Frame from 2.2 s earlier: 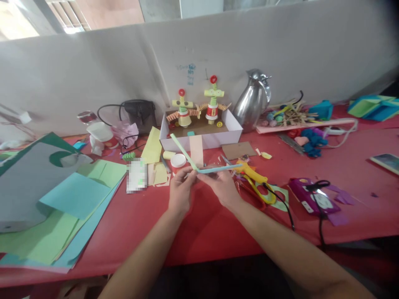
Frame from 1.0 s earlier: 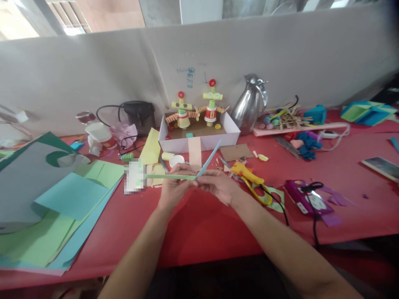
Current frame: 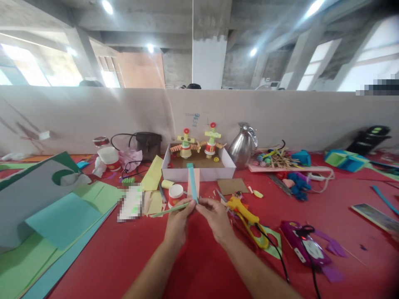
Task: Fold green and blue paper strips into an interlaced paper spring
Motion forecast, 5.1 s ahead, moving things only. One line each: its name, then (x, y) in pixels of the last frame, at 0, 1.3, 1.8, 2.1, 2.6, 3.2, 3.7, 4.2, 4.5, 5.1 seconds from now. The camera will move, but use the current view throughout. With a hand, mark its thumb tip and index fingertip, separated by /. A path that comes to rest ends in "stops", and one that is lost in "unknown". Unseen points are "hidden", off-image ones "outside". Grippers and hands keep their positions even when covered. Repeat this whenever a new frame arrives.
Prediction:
right hand: (195, 205)/(194, 201) (200, 205)/(200, 204) (196, 206)/(198, 206) (195, 210)/(198, 206) (195, 209)/(196, 205) (196, 206)/(195, 205) (198, 205)/(197, 207) (199, 205)/(199, 206) (198, 205)/(199, 206) (207, 197)/(205, 201)

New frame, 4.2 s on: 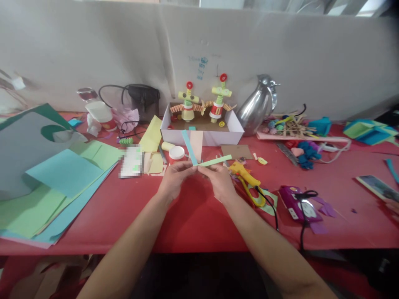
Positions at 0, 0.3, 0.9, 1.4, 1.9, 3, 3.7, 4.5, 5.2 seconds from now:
left hand: (197, 167)/(197, 164) (196, 167)/(196, 164) (193, 165)/(190, 165) (190, 163)/(188, 162) (193, 166)/(187, 164) (195, 166)/(191, 165) (195, 165)/(194, 166) (192, 164)/(192, 162) (198, 167)/(196, 159)
right hand: (198, 166)/(198, 167) (197, 166)/(198, 167) (207, 158)/(205, 163) (204, 159)/(203, 156) (193, 167)/(194, 158) (198, 164)/(196, 162) (196, 166)/(194, 163) (196, 166)/(191, 164) (199, 164)/(196, 163)

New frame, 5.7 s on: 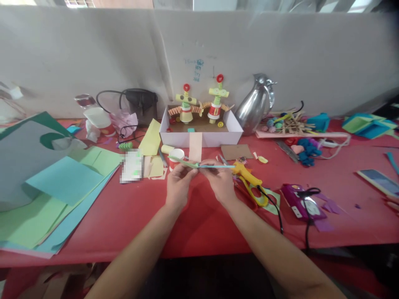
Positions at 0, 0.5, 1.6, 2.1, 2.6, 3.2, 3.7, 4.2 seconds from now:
left hand: (198, 170)/(195, 163) (196, 169)/(193, 166) (196, 172)/(198, 171) (190, 177)/(196, 172) (130, 193)/(127, 183) (121, 176)/(121, 166) (114, 167)/(121, 165) (111, 167)/(127, 169)
right hand: (199, 167)/(200, 166) (197, 168)/(196, 166) (197, 169)/(196, 170) (199, 170)/(201, 173) stops

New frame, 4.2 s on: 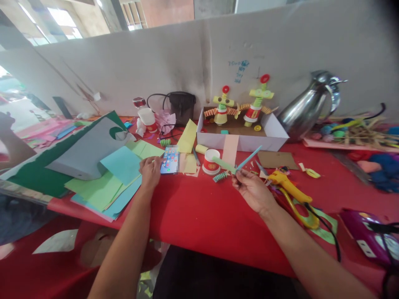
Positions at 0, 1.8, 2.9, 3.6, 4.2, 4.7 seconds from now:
green and blue interlaced paper strips: (234, 171) (235, 168) (219, 178) (225, 177) stops
left hand: (156, 157)/(166, 160) (189, 135)/(186, 131) (150, 157)/(154, 151) (161, 169)/(173, 160) (207, 182)/(213, 178) (222, 184)/(228, 181)
right hand: (235, 173)/(237, 175) (238, 169)/(240, 173) (220, 180)/(221, 184) (226, 178)/(227, 182) (229, 176)/(230, 180) (228, 175)/(228, 178)

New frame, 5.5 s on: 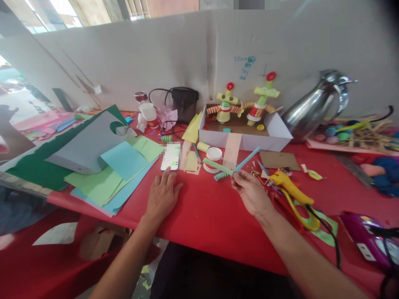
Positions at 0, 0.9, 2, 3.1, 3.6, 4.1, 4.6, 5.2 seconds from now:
green and blue interlaced paper strips: (231, 173) (229, 175) (230, 172) (223, 179) (225, 179) (223, 177) (228, 175) (233, 170)
left hand: (180, 184)/(176, 174) (187, 180)/(193, 178) (228, 176)/(232, 180) (224, 176)/(233, 183) (225, 176)/(232, 188) (222, 175)/(227, 185) (227, 173)/(233, 184) (232, 174)/(233, 173)
right hand: (233, 174)/(235, 177) (228, 177)/(229, 179) (231, 174)/(229, 174) (223, 183)/(226, 178) (225, 183)/(226, 180) (223, 182)/(224, 176) (226, 178)/(226, 175) (234, 171)/(232, 173)

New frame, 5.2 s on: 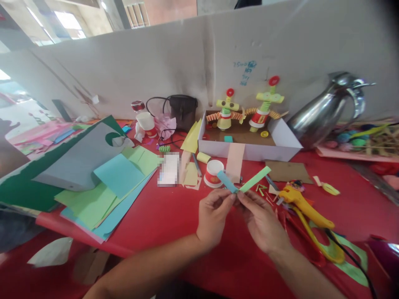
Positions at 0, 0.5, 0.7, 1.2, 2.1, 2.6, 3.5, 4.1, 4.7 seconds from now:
left hand: (237, 196)/(237, 194) (240, 202)/(239, 203) (237, 199)/(239, 202) (242, 206)/(240, 196) (241, 204)/(240, 192) (240, 204)/(240, 197) (237, 202)/(240, 195) (220, 205)/(229, 202) (178, 194)/(174, 190)
right hand: (239, 192)/(237, 194) (234, 197)/(232, 204) (236, 197)/(234, 199) (238, 200)/(238, 199) (238, 200)/(238, 196) (237, 199)/(237, 200) (237, 197)/(237, 198) (238, 200)/(239, 204) (240, 197)/(243, 202)

